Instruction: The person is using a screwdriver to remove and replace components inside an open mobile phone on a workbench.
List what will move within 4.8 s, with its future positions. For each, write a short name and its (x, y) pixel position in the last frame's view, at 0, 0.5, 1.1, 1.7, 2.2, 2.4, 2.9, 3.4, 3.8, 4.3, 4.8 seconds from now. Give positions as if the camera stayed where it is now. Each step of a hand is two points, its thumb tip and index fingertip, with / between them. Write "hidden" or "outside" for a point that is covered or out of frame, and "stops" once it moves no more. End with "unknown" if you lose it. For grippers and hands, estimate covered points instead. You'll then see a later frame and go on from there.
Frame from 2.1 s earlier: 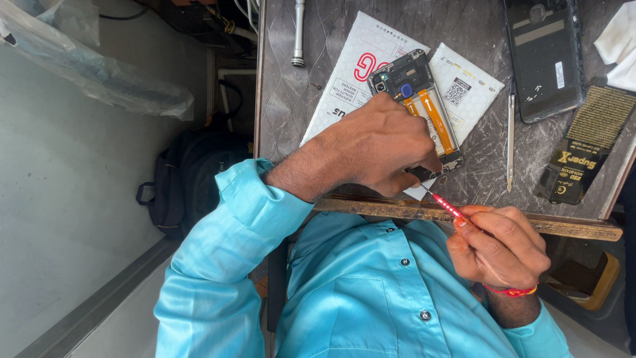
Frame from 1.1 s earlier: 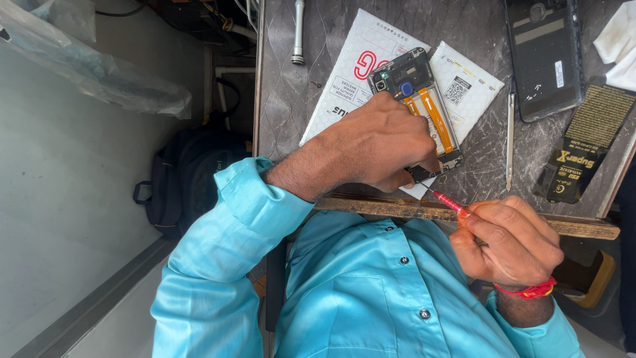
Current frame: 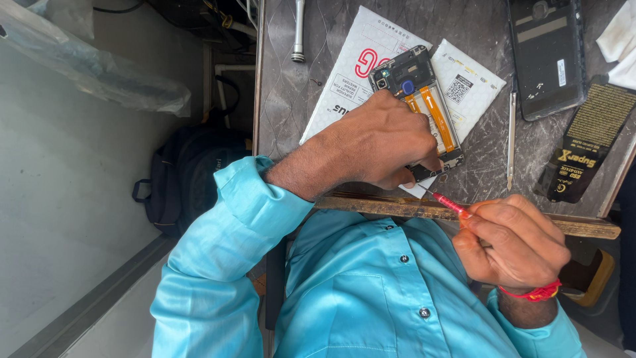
red precision screwdriver: (457, 209) (455, 204) (453, 197) (444, 193) (444, 188) (452, 190) (451, 191) (454, 191) (443, 193) (607, 199) outside
left hand: (404, 187)/(434, 170) (405, 186)/(432, 168) (405, 186)/(430, 167) (405, 184)/(430, 168) (409, 183)/(432, 168) (410, 185)/(434, 169) (408, 186)/(433, 170) (409, 186)/(434, 169) (407, 186)/(431, 171) (424, 202)/(446, 190) (410, 219)/(419, 188)
right hand: (466, 215)/(472, 213) (462, 212)/(468, 211) (464, 203)/(468, 202) (447, 211)/(463, 193) (454, 208)/(468, 192) (457, 210)/(471, 191) (453, 213)/(472, 191) (451, 209)/(484, 203) (443, 207)/(471, 210) (610, 205)/(613, 206) outside

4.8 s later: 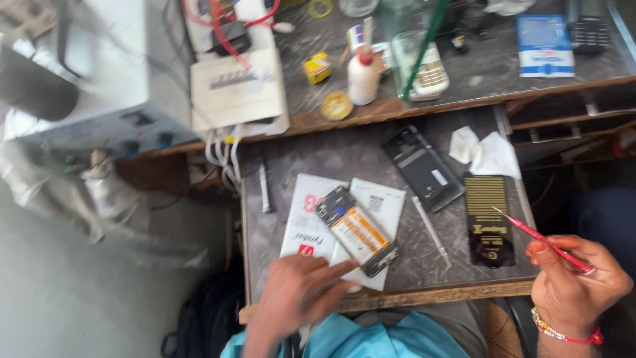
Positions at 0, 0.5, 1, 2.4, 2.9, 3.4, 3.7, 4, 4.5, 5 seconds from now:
red precision screwdriver: (545, 241) (460, 194) (451, 185) (465, 184) (432, 236) (427, 234) (426, 231) (423, 230) (422, 229) (434, 227)
left hand: (351, 290)/(350, 266) (314, 265)/(307, 264) (313, 262)/(302, 265) (316, 261)/(304, 266) (359, 255)/(355, 249) (364, 255)/(369, 247) (363, 254)/(368, 245) (362, 254)/(367, 243) (364, 254)/(373, 225) (361, 255)/(375, 226)
right hand: (542, 244)/(553, 246) (463, 196)/(481, 184) (458, 187)/(461, 180) (479, 185)/(483, 177) (447, 238)/(449, 231) (439, 235)/(443, 230) (438, 231)/(441, 226) (435, 229)/(440, 225) (432, 231)/(437, 225) (442, 230)/(456, 221)

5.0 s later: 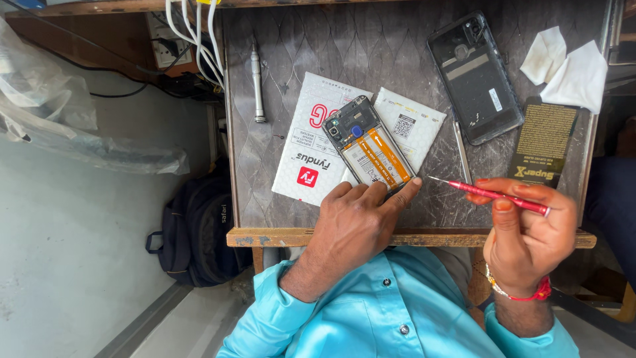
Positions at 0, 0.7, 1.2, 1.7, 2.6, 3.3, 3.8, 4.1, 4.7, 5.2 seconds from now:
red precision screwdriver: (489, 194) (457, 207) (457, 206) (444, 193) (430, 179) (432, 179) (435, 179) (430, 180) (554, 171) (529, 160)
right hand: (501, 201)/(520, 193) (461, 210)/(479, 206) (461, 209)/(479, 205) (437, 206)/(450, 192) (440, 188)/(438, 169) (432, 191)/(461, 184) (437, 199)/(460, 185) (422, 199)/(453, 190) (546, 177)/(556, 168) (532, 165)/(536, 163)

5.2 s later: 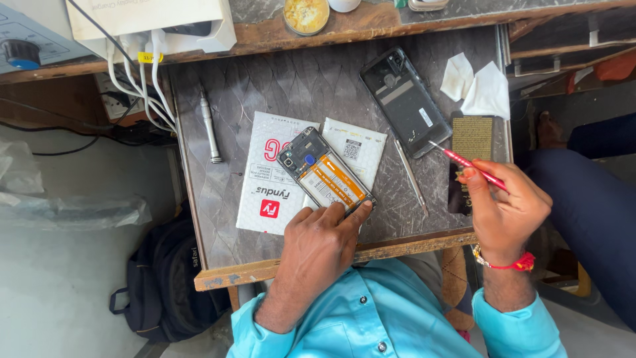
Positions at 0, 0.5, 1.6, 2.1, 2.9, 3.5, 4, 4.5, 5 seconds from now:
red precision screwdriver: (467, 164) (454, 160) (425, 218) (416, 215) (411, 215) (451, 213) (414, 204) (411, 202) (393, 201)
right hand: (470, 169)/(474, 166) (455, 160)/(461, 159) (438, 217)/(443, 213) (421, 218)/(432, 211) (415, 220)/(425, 214) (446, 222)/(459, 210) (422, 208)/(433, 188) (419, 206)/(429, 185) (392, 210)/(406, 200)

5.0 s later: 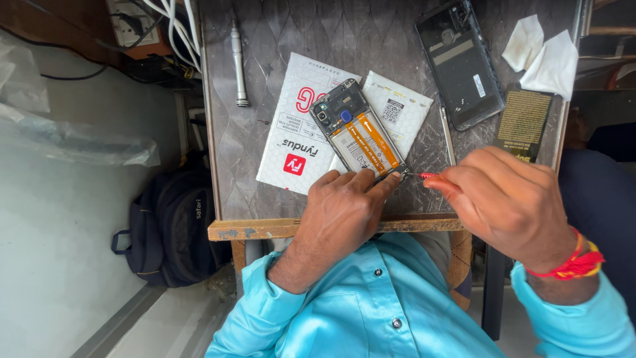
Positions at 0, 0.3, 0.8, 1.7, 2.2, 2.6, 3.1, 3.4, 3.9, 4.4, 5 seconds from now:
red precision screwdriver: (434, 177) (435, 176) (435, 176) (430, 178) (434, 177) (534, 189) (518, 173) (517, 154) (510, 140) (524, 139) (529, 136)
left hand: (377, 200)/(393, 174) (379, 199)/(393, 176) (378, 198)/(392, 177) (379, 198)/(394, 176) (378, 199)/(393, 175) (362, 182)/(352, 179) (368, 189)/(357, 185) (366, 195)/(351, 194) stops
right hand: (431, 187)/(451, 177) (430, 190)/(461, 181) (436, 194)/(466, 181) (442, 198)/(442, 174) (431, 190)/(453, 182) (537, 193)/(541, 194) (523, 174)/(529, 176) (517, 159)/(522, 155) (508, 139)/(514, 140) (527, 141)/(526, 141) (537, 136)/(536, 132)

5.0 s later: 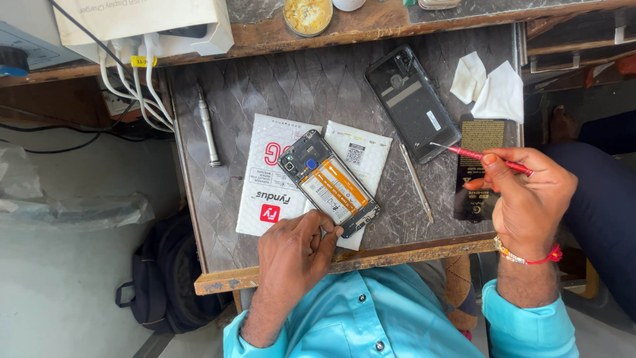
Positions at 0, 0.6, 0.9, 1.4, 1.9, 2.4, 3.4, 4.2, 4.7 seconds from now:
red precision screwdriver: (482, 157) (479, 158) (462, 178) (411, 216) (411, 218) (411, 236) (405, 244) (352, 135) (334, 132)
left hand: (339, 231)/(326, 234) (338, 232)/(325, 235) (341, 228)/(332, 221) (365, 245)/(368, 221) (356, 235)/(364, 223) (354, 239)/(361, 229) (362, 241)/(369, 232) (289, 152)/(291, 147) (289, 142)/(294, 141)
right hand: (489, 157)/(488, 153) (488, 156)/(485, 154) (479, 175)/(467, 176) (429, 206)/(418, 209) (426, 212)/(416, 210) (419, 239)/(428, 228) (411, 249)/(425, 248) (354, 132)/(359, 123) (340, 141)/(342, 124)

